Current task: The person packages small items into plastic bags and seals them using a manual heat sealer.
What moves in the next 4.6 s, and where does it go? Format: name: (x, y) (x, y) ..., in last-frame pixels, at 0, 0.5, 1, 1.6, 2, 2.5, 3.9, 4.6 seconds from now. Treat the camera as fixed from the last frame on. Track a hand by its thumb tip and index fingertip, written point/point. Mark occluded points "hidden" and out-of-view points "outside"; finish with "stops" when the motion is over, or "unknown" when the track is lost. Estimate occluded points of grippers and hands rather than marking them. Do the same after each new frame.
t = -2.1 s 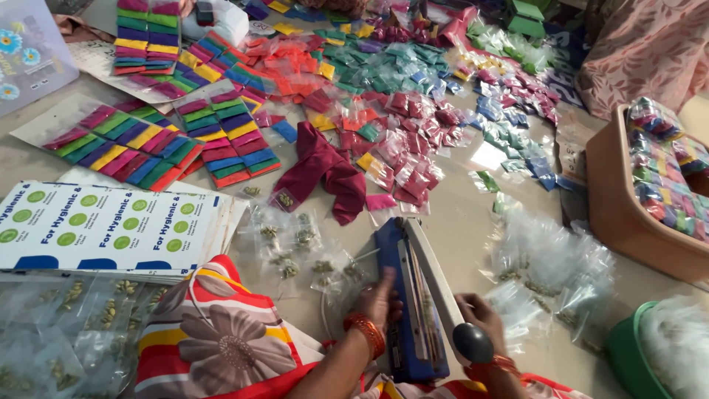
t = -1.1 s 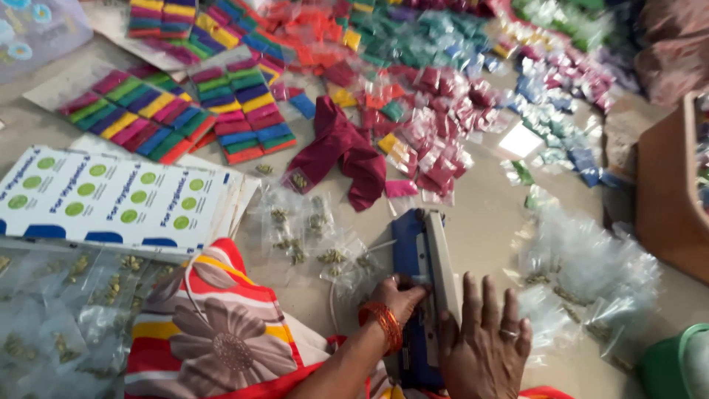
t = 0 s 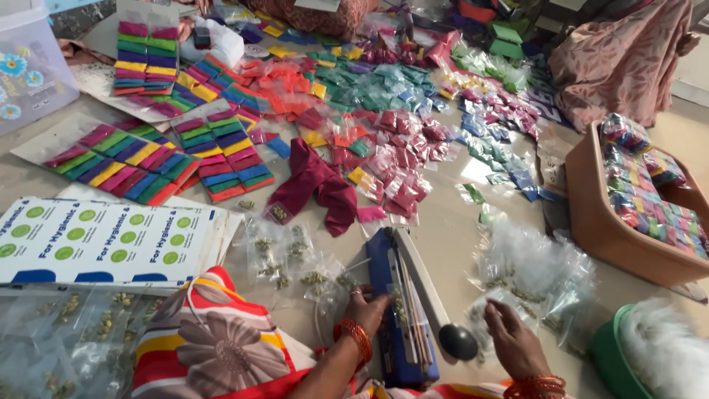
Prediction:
small clear packet of cardamom: (399, 307) (396, 299) (397, 305) (398, 311) (347, 279) stops
small clear packet of cardamom: hidden hidden hidden hidden (483, 318) (470, 317) (401, 310) (400, 310)
left hand: (386, 292)/(374, 290) (411, 306)/(373, 272) (415, 309)/(371, 268) (391, 288)/(390, 291) (335, 276)/(342, 282) (384, 294)/(382, 300) (374, 306)/(375, 307) (393, 293)/(392, 304)
right hand: (489, 311)/(485, 300) (465, 338)/(475, 333) unknown

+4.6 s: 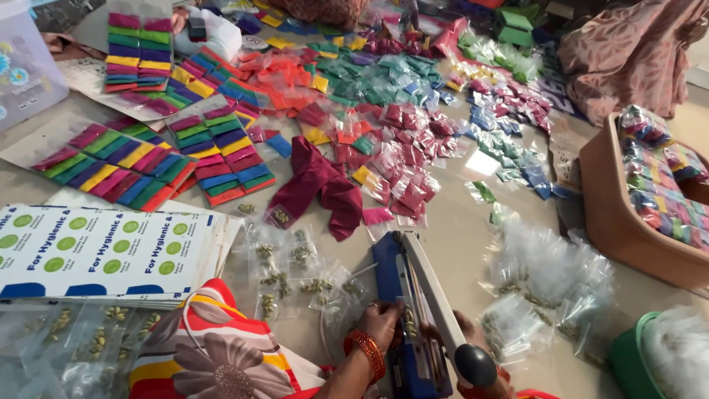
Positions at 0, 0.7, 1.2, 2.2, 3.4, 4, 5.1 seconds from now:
small clear packet of cardamom: (409, 321) (413, 306) (290, 310) stops
small clear packet of cardamom: hidden hidden (501, 333) (407, 312) stops
left hand: (399, 300)/(398, 311) (420, 309)/(408, 303) (377, 299)/(377, 302) (411, 308)/(401, 311) (375, 298)/(381, 304) (385, 295)/(390, 308) (368, 301)/(368, 303)
right hand: (427, 327)/(435, 315) (490, 340)/(523, 334) (496, 332)/(515, 330) (434, 319)/(447, 287) (460, 315)/(451, 309) (437, 290)/(441, 281) unknown

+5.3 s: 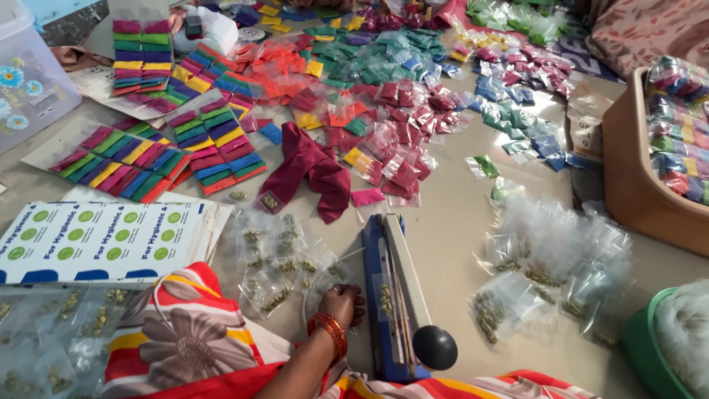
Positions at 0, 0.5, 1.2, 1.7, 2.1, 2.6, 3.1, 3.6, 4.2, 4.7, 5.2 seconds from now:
small clear packet of cardamom: (385, 298) (385, 298) (385, 298) (385, 298) (385, 298) (385, 298) (385, 298) (385, 298) (385, 298) (385, 298) (389, 282)
small dark blue stapler: hidden (479, 273) hidden hidden hidden hidden hidden outside outside hidden hidden
left hand: (357, 287)/(359, 291) (358, 287)/(361, 291) (358, 286)/(363, 290) (345, 280)/(347, 282) (343, 277)/(344, 280) (358, 279)/(360, 287) (360, 280)/(363, 285) (361, 283)/(363, 285) (362, 283)/(362, 283) (379, 280)/(377, 290) (390, 275)/(390, 282)

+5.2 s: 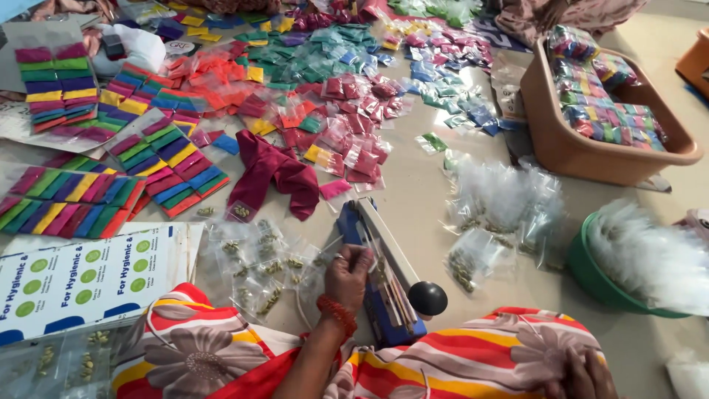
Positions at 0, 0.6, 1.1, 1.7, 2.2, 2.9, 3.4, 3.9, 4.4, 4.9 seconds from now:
blue manual heat sealer with lever: (381, 272) (381, 272) (381, 272) (381, 272) (365, 272) (364, 277) (377, 267) stops
small clear packet of cardamom: (366, 257) (263, 256) (263, 256) (263, 256) (263, 256) (263, 256) (263, 256) (263, 256) (263, 256) hidden
small clear packet of cardamom: hidden (473, 264) (473, 259) (377, 280) (361, 280) (360, 281) (364, 264) (363, 266) (373, 273) (255, 265)
left hand: (365, 250)/(366, 257) (341, 267)/(345, 268) (353, 271)/(357, 271) (370, 263)/(366, 273) (369, 265)/(361, 271) (343, 270)/(344, 277) (383, 274)/(344, 256) (377, 267)/(342, 252) (373, 261)/(368, 262) (346, 258)/(351, 268)
right hand: (567, 368)/(588, 340) (469, 273)/(495, 270) (482, 263)/(487, 263) (410, 269)/(407, 265) (385, 273)/(391, 239) (382, 279)/(397, 248) (444, 247)/(454, 238) (445, 264)/(466, 248) (442, 271)/(467, 251) (444, 250)/(444, 246)

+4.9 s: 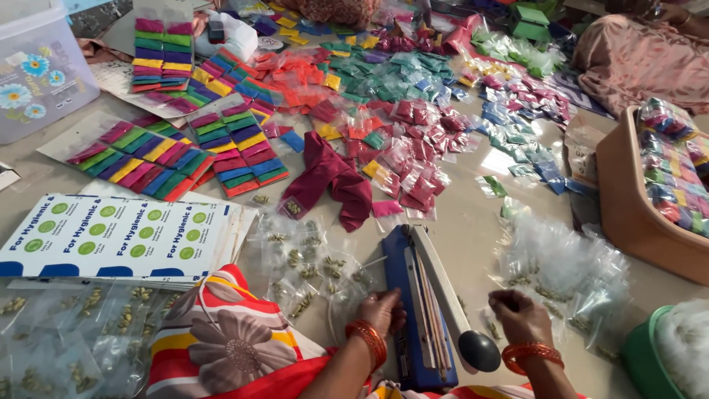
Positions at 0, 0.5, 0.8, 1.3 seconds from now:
small clear packet of cardamom: (494, 306) (415, 313) (411, 306) (411, 300)
left hand: (385, 285)/(387, 296) (418, 301)/(410, 305) (415, 303)/(404, 305) (403, 296)/(402, 298)
right hand: (490, 303)/(490, 298) (464, 302)/(459, 297) (428, 320)/(439, 282) (433, 307)/(448, 285)

